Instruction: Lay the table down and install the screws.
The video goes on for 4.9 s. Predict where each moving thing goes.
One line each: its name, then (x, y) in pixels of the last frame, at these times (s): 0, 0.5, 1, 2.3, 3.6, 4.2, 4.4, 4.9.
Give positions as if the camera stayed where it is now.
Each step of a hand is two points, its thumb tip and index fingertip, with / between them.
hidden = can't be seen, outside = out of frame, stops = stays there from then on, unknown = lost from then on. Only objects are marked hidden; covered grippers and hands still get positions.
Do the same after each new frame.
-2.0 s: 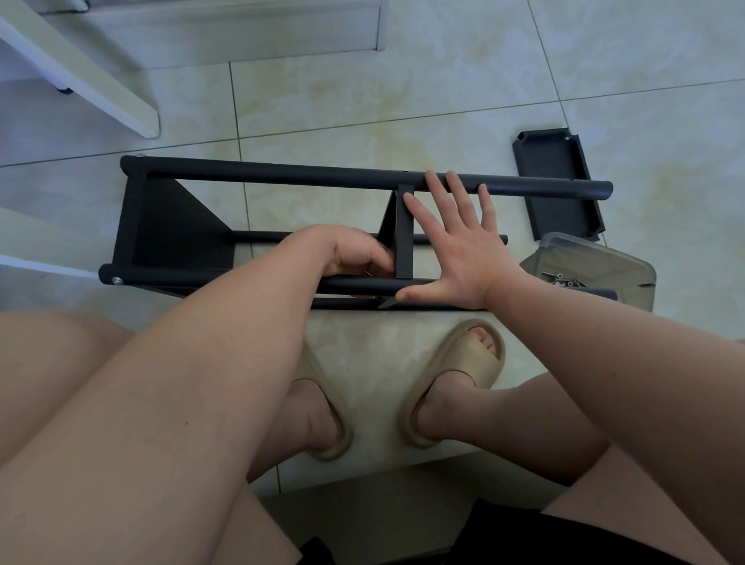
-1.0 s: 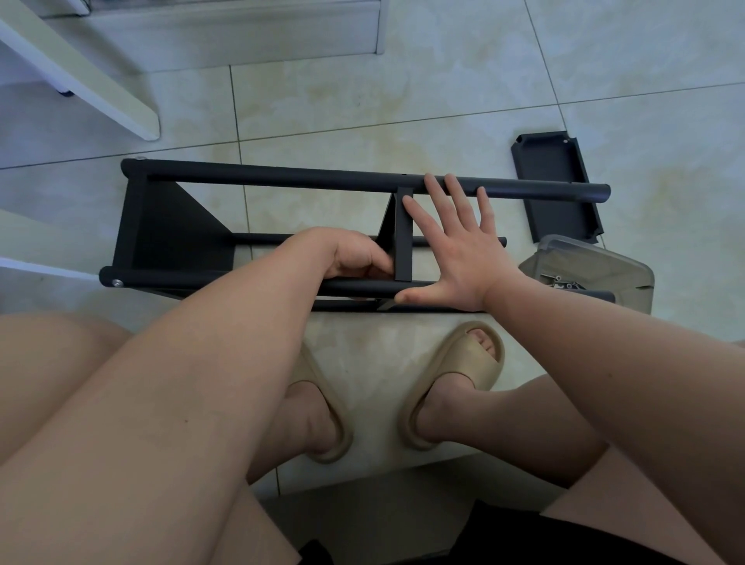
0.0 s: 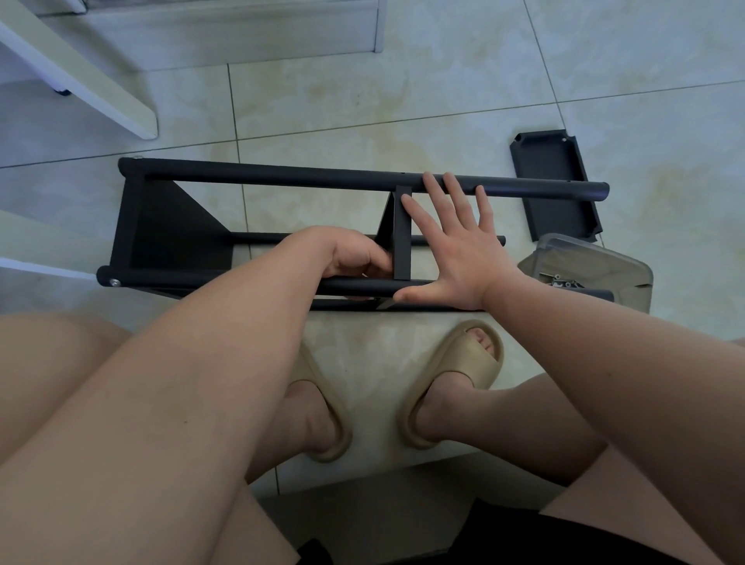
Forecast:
black metal table frame: (400, 235) (396, 237) (393, 236) (362, 161) (348, 153) stops
long silver screw: hidden hidden hidden hidden hidden hidden (560, 280) (501, 210)
left hand: (391, 281)/(397, 285) (372, 268)/(362, 275) (339, 290)/(334, 278) (295, 87)/(298, 79) (525, 291)/(545, 272) (527, 296)/(530, 292) (521, 284)/(537, 284) (438, 182)/(448, 174)
right hand: (392, 293)/(408, 194) (393, 289)/(408, 191) (453, 285)/(442, 270) (388, 81)/(373, 66) (573, 293)/(574, 270) (545, 285)/(546, 285) (560, 284)/(567, 285) (505, 217)/(502, 212)

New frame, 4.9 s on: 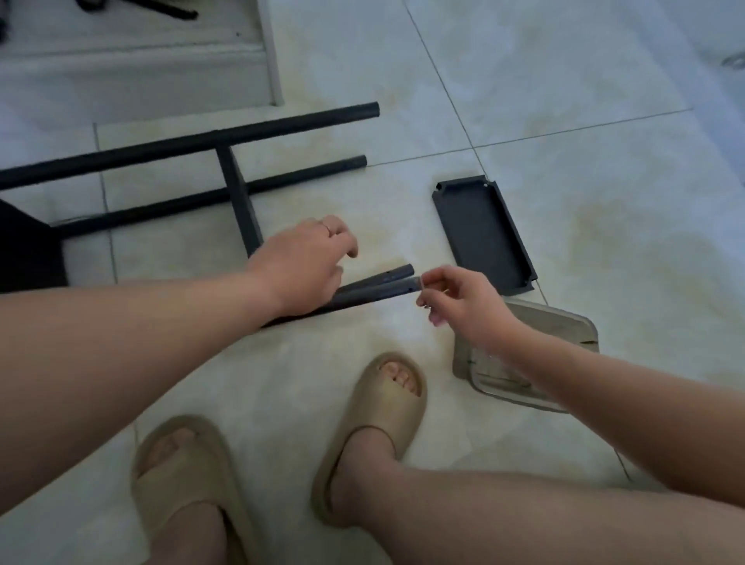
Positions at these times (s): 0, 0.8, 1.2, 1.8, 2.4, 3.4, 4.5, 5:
black metal table frame: (239, 210) (258, 221) (251, 224) (250, 225) (250, 225) (252, 222) (253, 218) (250, 216)
long silver screw: (420, 287) (286, 329) (271, 326) (268, 325) (266, 324) hidden hidden hidden
left hand: (340, 262)/(352, 249) (263, 326)/(258, 317) (256, 321)/(251, 317) (256, 320)/(250, 316) (255, 321)/(250, 318) (257, 267)/(260, 292) (261, 259)/(268, 282) (258, 261)/(259, 281)
right hand: (426, 294)/(422, 289) (297, 341)/(287, 331) (280, 342)/(285, 335) (277, 341)/(280, 339) (272, 332)/(271, 333) (265, 305)/(297, 294) (271, 297)/(302, 283) (269, 291)/(297, 278)

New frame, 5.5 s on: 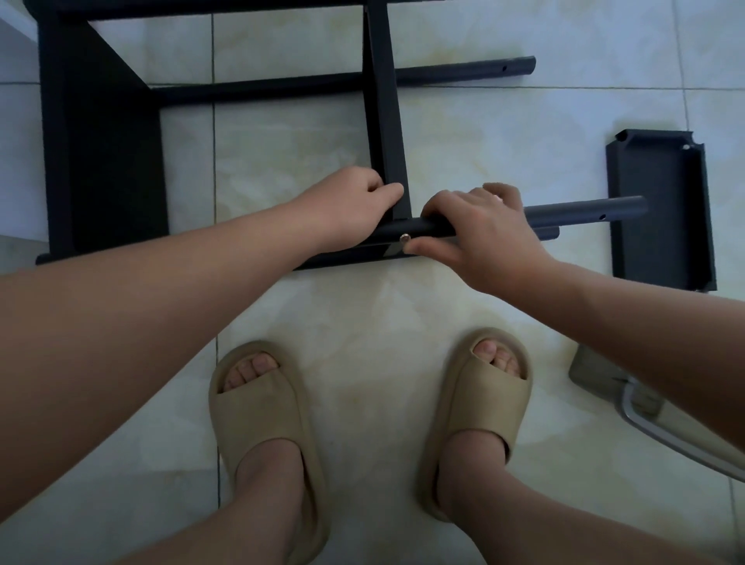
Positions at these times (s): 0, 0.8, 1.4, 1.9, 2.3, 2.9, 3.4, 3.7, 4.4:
translucent gray plastic container: (652, 396) (652, 396) (673, 392) (657, 396) (664, 396) (676, 396) (685, 401) (677, 412) (677, 412)
small silver nut: hidden hidden hidden hidden hidden hidden hidden (688, 318) (430, 166)
left hand: (399, 182)/(377, 214) (646, 345)/(655, 302) (607, 384)/(614, 382) (587, 375)/(599, 369) (594, 376)/(604, 368) (595, 376)/(606, 367) (599, 375)/(627, 360) (661, 264)/(636, 282) (446, 131)/(482, 171)
right hand: (405, 242)/(431, 221) (693, 387)/(688, 339) (648, 372)/(641, 345) (612, 346)/(601, 318) (604, 341)/(595, 329) (617, 350)/(609, 342) (630, 358)/(632, 358) (688, 330)/(693, 323) (522, 144)/(513, 124)

